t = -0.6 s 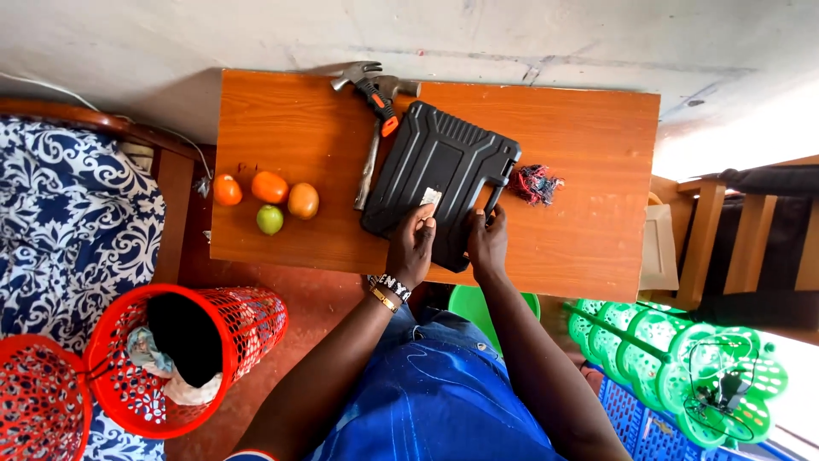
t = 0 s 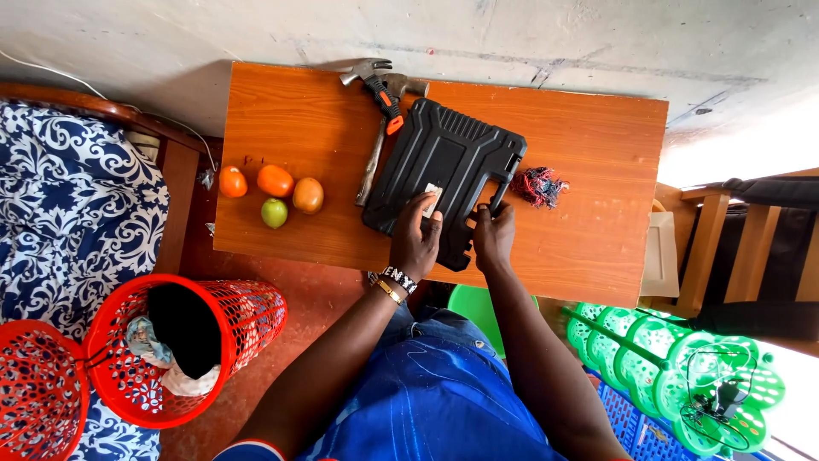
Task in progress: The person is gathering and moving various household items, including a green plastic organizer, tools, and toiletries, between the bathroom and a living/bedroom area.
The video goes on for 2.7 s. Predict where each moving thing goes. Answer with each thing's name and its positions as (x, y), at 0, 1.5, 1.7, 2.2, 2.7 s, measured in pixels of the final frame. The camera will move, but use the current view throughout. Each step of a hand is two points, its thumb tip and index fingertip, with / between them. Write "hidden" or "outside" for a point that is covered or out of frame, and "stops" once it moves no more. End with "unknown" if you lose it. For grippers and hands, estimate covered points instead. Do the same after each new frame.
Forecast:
black plastic tool case: (443, 181) (437, 189) (422, 183) (302, 232) (119, 403)
left hand: (439, 213)/(433, 197) (490, 268)/(480, 225) (483, 269)/(466, 222) (384, 310)/(351, 268) (202, 434)/(158, 413)
right hand: (482, 207)/(489, 204) (481, 219)/(479, 217) (469, 214)/(465, 214) (364, 250)/(361, 246) (197, 366)/(201, 358)

